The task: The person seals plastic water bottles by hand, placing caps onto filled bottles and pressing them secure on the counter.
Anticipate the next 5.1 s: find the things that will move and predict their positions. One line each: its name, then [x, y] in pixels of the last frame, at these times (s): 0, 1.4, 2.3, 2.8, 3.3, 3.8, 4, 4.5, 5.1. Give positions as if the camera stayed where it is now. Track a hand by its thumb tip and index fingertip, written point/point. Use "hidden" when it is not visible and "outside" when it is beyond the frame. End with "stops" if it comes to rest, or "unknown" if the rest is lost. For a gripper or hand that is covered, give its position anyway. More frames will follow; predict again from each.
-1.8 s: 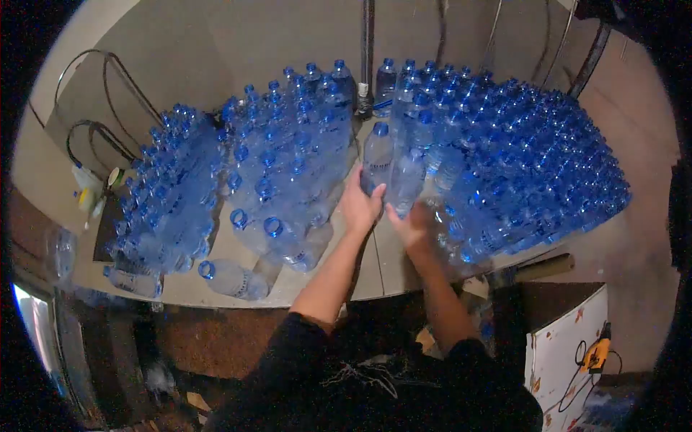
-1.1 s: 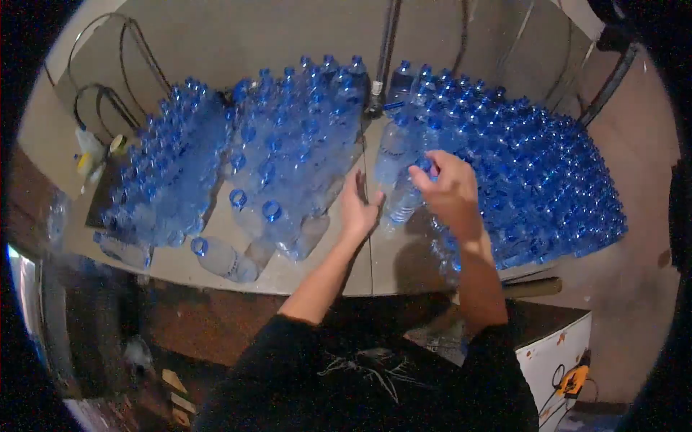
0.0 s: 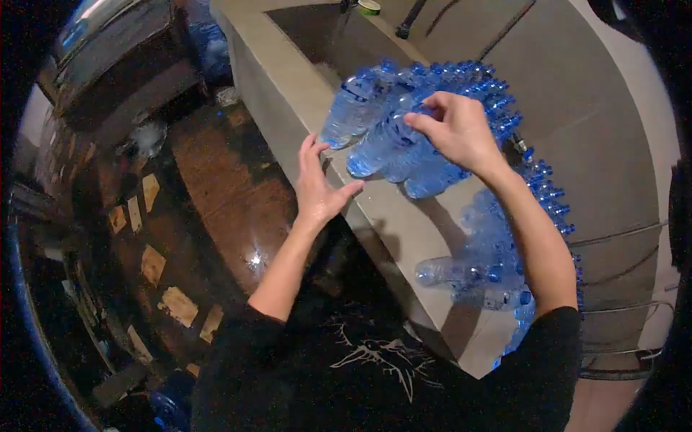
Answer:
clear blue plastic bottle: hidden [532, 299] [538, 299] [538, 301] [539, 297] [540, 300] [523, 322] [541, 341] [562, 319]
clear blue plastic bottle: [455, 272] [516, 311] [523, 295] [523, 296] [522, 294] [522, 294] [531, 296] stops
left hand: [360, 181]/[326, 145] [509, 328]/[517, 302] [516, 314]/[522, 288] [517, 314]/[522, 287] [516, 315]/[521, 287] [517, 314]/[521, 287] [521, 313]/[528, 289] [522, 311]/[532, 288] [406, 287]/[405, 276]
right hand: [410, 118]/[429, 110] [512, 299]/[525, 311] [517, 299]/[529, 310] [516, 300]/[530, 310] [517, 302]/[529, 311] [516, 302]/[527, 312] [505, 317]/[519, 328] [548, 340]/[558, 343] [599, 326]/[604, 323]

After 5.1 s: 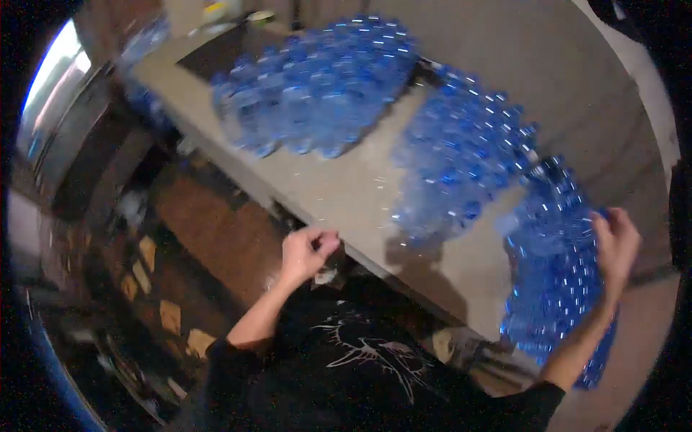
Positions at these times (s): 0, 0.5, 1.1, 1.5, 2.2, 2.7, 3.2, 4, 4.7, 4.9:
clear blue plastic bottle: [549, 225] [309, 102] [332, 123] [332, 123] hidden hidden hidden hidden hidden hidden
clear blue plastic bottle: [520, 217] [520, 217] [520, 217] [520, 217] [520, 217] [520, 217] [520, 217] [520, 217] [516, 248] [514, 266]
clear blue plastic bottle: hidden hidden hidden hidden [423, 199] [378, 211] [331, 199] [375, 260] [500, 227] [519, 213]
clear blue plastic bottle: [442, 228] [442, 228] [442, 228] [442, 228] [442, 228] [453, 248] [465, 218] stops
left hand: [334, 243]/[331, 233] [275, 188]/[254, 170] [281, 173]/[262, 162] [409, 154]/[399, 118] [457, 240]/[445, 173] [405, 237]/[387, 192] [346, 223]/[331, 176] [391, 301]/[399, 240] [506, 252]/[505, 220] [521, 240]/[521, 208]
right hand: [600, 214]/[607, 209] [310, 49]/[335, 48] [300, 76]/[325, 70] [558, 258]/[553, 255] [507, 255]/[523, 255] [438, 255]/[475, 238] [400, 234]/[427, 210] [436, 255]/[465, 250] [495, 252]/[517, 258] [495, 274]/[515, 277]

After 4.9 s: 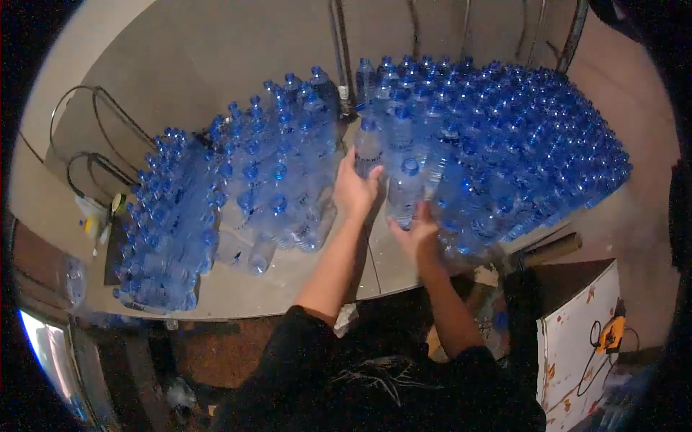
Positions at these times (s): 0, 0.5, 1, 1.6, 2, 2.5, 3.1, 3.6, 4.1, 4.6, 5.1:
clear blue plastic bottle: [405, 193] [405, 195] [257, 294] [198, 268] [198, 268] hidden hidden hidden hidden hidden hidden
clear blue plastic bottle: [241, 251] [241, 251] [241, 251] [241, 251] [241, 252] [342, 225] [345, 182] [342, 180] stops
left hand: [379, 172]/[349, 150] [383, 191]/[361, 175] [252, 329]/[229, 318] [209, 318]/[189, 305] [252, 272]/[226, 252] [356, 247]/[325, 225] [362, 202]/[325, 188] [355, 201]/[320, 186] stops
right hand: [392, 220]/[416, 200] [392, 226]/[416, 198] [255, 322]/[253, 295] [207, 304]/[204, 279] [300, 299]/[308, 282] [362, 184]/[390, 162] [362, 179]/[388, 161] [359, 180]/[385, 159] [373, 180]/[388, 161] [366, 183]/[385, 158] [364, 186]/[390, 168]

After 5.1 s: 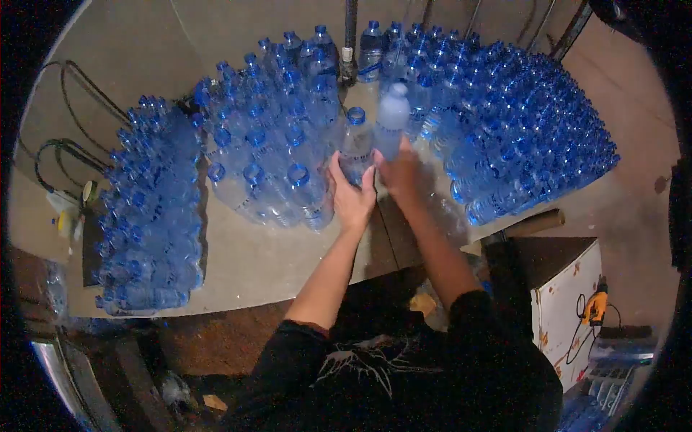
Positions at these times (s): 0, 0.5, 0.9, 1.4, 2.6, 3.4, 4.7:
clear blue plastic bottle: [393, 122] [388, 115] [399, 140] [398, 143] [385, 110] hidden [282, 300]
clear blue plastic bottle: [356, 145] [355, 145] [356, 146] [356, 146] [356, 147] [347, 274] [223, 397]
left hand: [371, 170]/[333, 155] [370, 169]/[331, 154] [371, 169]/[331, 154] [371, 170]/[331, 154] [370, 171]/[333, 153] [375, 282]/[329, 256] [248, 397]/[221, 393]
right hand: [375, 155]/[403, 137] [370, 147]/[394, 131] [384, 174]/[409, 150] [402, 176]/[416, 150] [372, 140]/[399, 121] [279, 213]/[281, 179] [268, 337]/[280, 282]

